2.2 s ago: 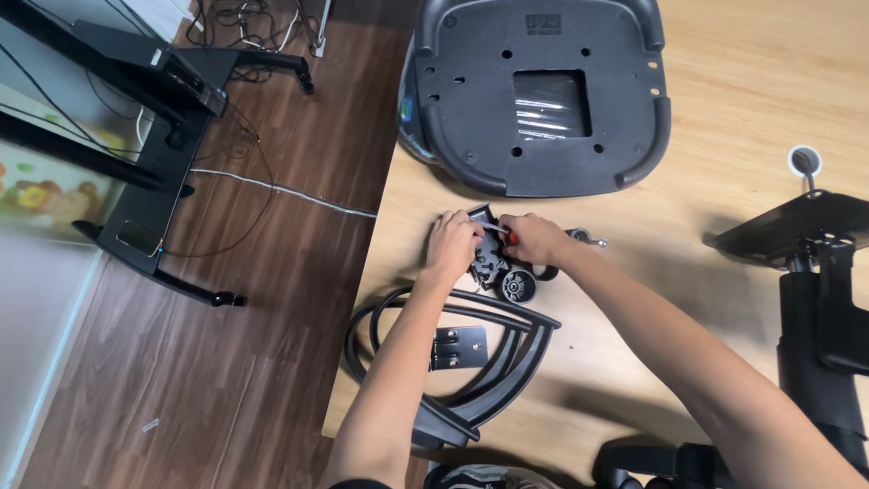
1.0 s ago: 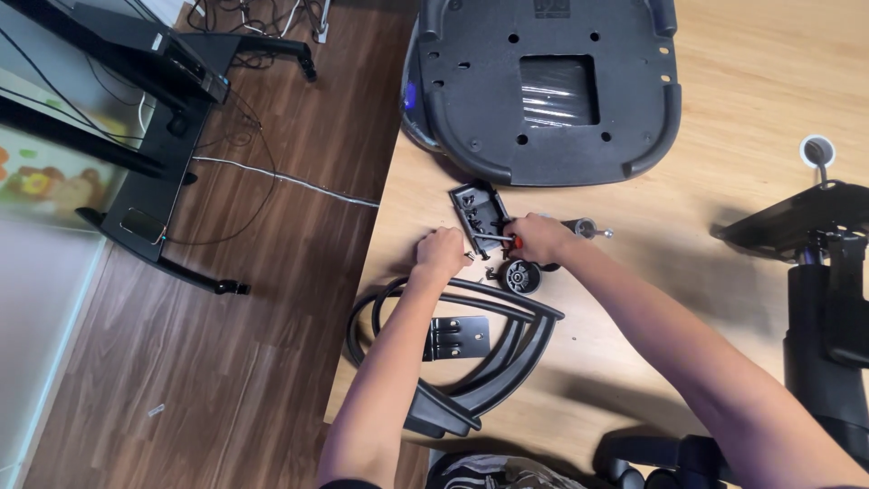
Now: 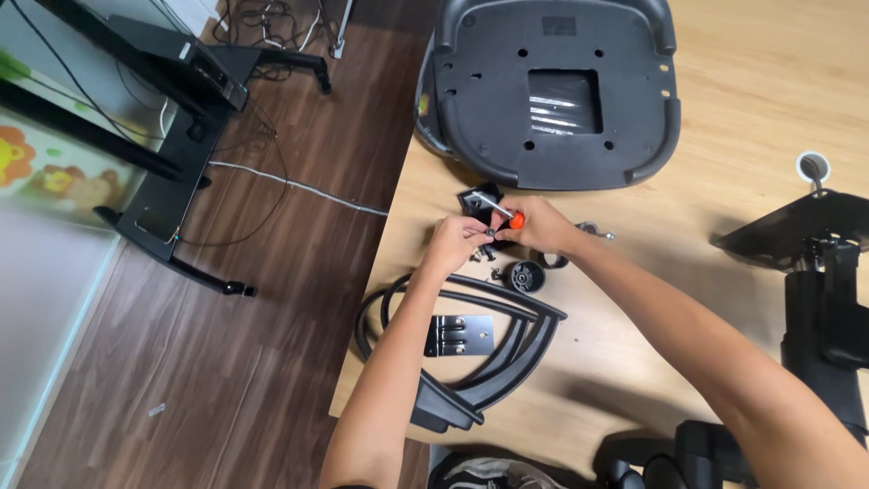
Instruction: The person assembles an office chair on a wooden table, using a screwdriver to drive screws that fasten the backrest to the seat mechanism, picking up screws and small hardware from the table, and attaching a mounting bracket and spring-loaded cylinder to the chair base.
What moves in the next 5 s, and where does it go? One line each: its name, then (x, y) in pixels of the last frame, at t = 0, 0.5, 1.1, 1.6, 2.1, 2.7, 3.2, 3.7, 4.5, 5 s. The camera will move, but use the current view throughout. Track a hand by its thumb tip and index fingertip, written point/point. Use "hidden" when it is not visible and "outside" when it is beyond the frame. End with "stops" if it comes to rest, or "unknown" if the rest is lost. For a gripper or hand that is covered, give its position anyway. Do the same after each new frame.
orange and blue screwdriver: (516, 220) (516, 253) (511, 260) (528, 224) (655, 224) outside outside outside outside outside
small black screw: (490, 232) hidden hidden hidden (582, 203) (789, 267) outside hidden hidden hidden
loose black caster wheel: (525, 277) (542, 280) (550, 297) stops
left hand: (489, 238)/(486, 228) (462, 250)/(451, 242) (463, 253)/(459, 245) (487, 231)/(490, 220) (561, 192)/(572, 186) (778, 264)/(795, 242) outside outside outside outside
right hand: (500, 239)/(498, 228) (516, 276)/(513, 270) (503, 280)/(499, 266) (511, 245)/(504, 243) (610, 215)/(598, 211) outside outside outside outside outside

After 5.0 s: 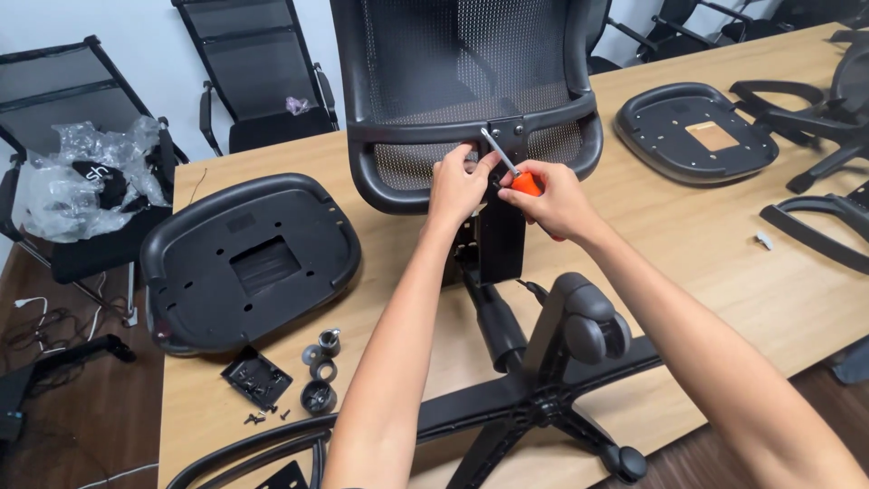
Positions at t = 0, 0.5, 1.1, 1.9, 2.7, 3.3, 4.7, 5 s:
orange and blue screwdriver: (525, 183) (530, 172) (524, 158) (571, 164) (552, 159) (550, 157) (545, 151) (542, 152)
left hand: (496, 151)/(487, 147) (498, 145)/(484, 140) (505, 170)/(477, 131) (501, 159)/(499, 145) stops
right hand: (500, 194)/(505, 187) (504, 180)/(510, 177) (499, 163)/(511, 160) (567, 179)/(563, 148) (570, 176)/(573, 153) (567, 170)/(561, 148) (561, 165)/(557, 142) (558, 167)/(556, 145)

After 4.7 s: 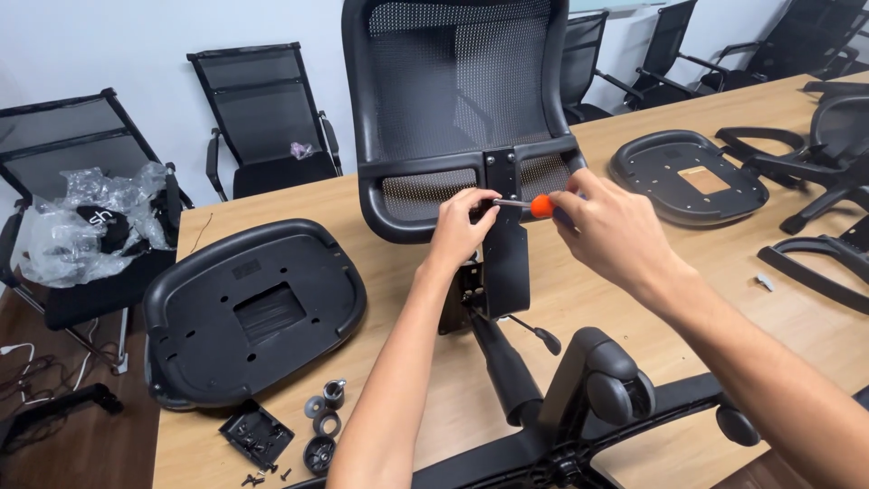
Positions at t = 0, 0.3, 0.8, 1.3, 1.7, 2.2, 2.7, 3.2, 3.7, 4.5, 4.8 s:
orange and blue screwdriver: (542, 206) (539, 207) (528, 203) (520, 208) (517, 210) (522, 207) (518, 206) (522, 200) (523, 214) (507, 208) (503, 210)
left hand: (497, 209)/(498, 194) (497, 207)/(498, 197) (495, 205)/(500, 191) (494, 207)/(498, 195) (502, 209)/(497, 194) (494, 203)/(500, 194) (500, 208)/(501, 191) (492, 206)/(498, 193) (499, 215)/(480, 191) (494, 208)/(493, 196) (488, 210)/(495, 195)
right hand: (557, 219)/(553, 198) (554, 221)/(552, 200) (546, 226)/(534, 209) (530, 218)/(538, 212) (518, 215)/(530, 208) (544, 219)/(539, 208) (517, 209)/(539, 212) (521, 213)/(548, 211) (559, 231)/(540, 210) (526, 226)/(515, 201) (501, 212)/(520, 200)

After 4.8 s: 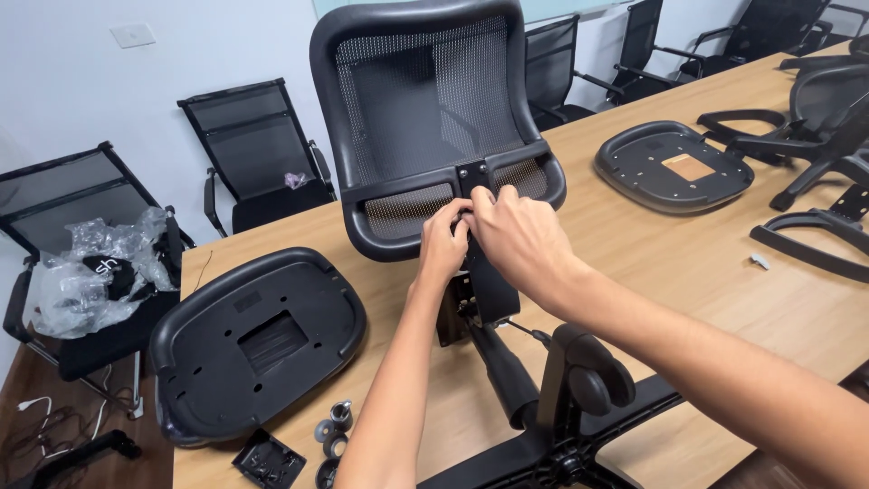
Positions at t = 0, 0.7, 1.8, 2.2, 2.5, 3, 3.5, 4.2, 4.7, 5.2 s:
left hand: (466, 219)/(471, 203) (471, 216)/(472, 206) (472, 221)/(469, 208) (474, 221)/(463, 203) (473, 220)/(466, 206) (473, 220)/(465, 206) (473, 221)/(453, 212) (475, 219)/(461, 213) (473, 219)/(464, 210) (477, 219)/(455, 210)
right hand: (473, 219)/(490, 206) (486, 225)/(489, 200) (469, 211)/(498, 209) (488, 218)/(492, 201) (473, 211)/(502, 205) (488, 210)/(519, 218) (519, 220)/(504, 202) (516, 221)/(502, 198) (519, 229)/(493, 189) (496, 224)/(514, 206)

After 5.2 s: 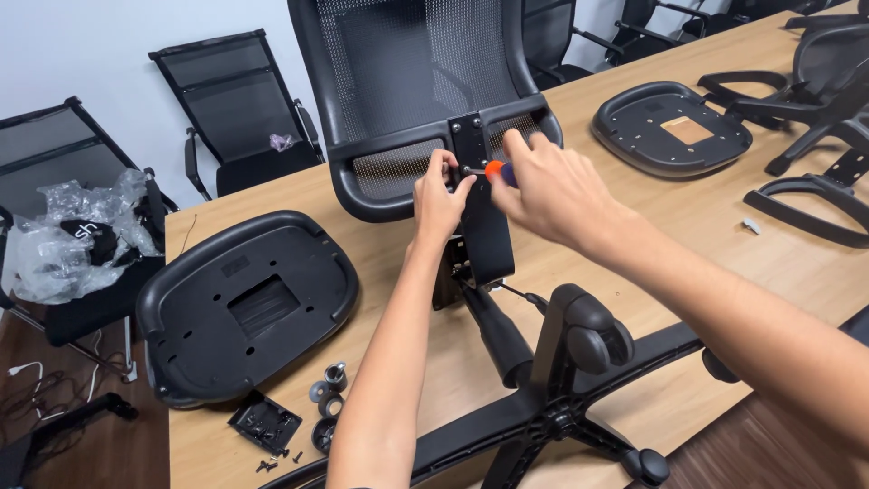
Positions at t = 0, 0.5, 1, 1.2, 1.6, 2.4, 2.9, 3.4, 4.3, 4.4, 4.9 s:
orange and blue screwdriver: (494, 171) (489, 173) (494, 173) (494, 175) (490, 178) (477, 170) (479, 170) (482, 172) (490, 176) stops
right hand: (498, 177)/(518, 158) (493, 166)/(515, 170) (507, 190)/(513, 170) (501, 162)/(527, 169) (495, 188)/(535, 172) (481, 181)/(501, 165) (502, 187)/(500, 161) (500, 185)/(514, 156) (504, 182)/(522, 174) (501, 172)/(520, 174) (499, 162)/(523, 164)

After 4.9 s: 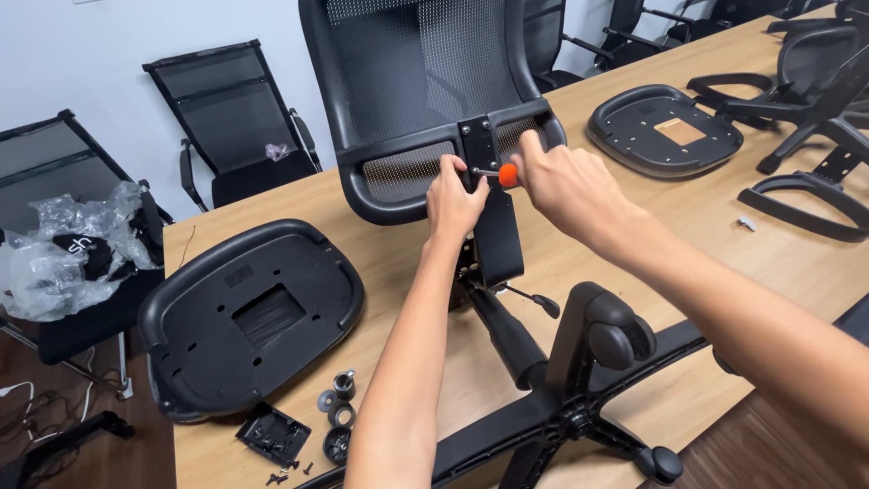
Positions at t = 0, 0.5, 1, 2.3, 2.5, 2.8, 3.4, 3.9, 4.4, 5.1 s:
right hand: (517, 162)/(539, 163) (526, 179)/(534, 163) (542, 178)/(537, 155) (505, 150)/(541, 163) (517, 188)/(546, 161) (520, 190)/(529, 166) (529, 193)/(545, 168) (504, 153)/(524, 155) (546, 175)/(531, 159) (515, 167)/(556, 177)

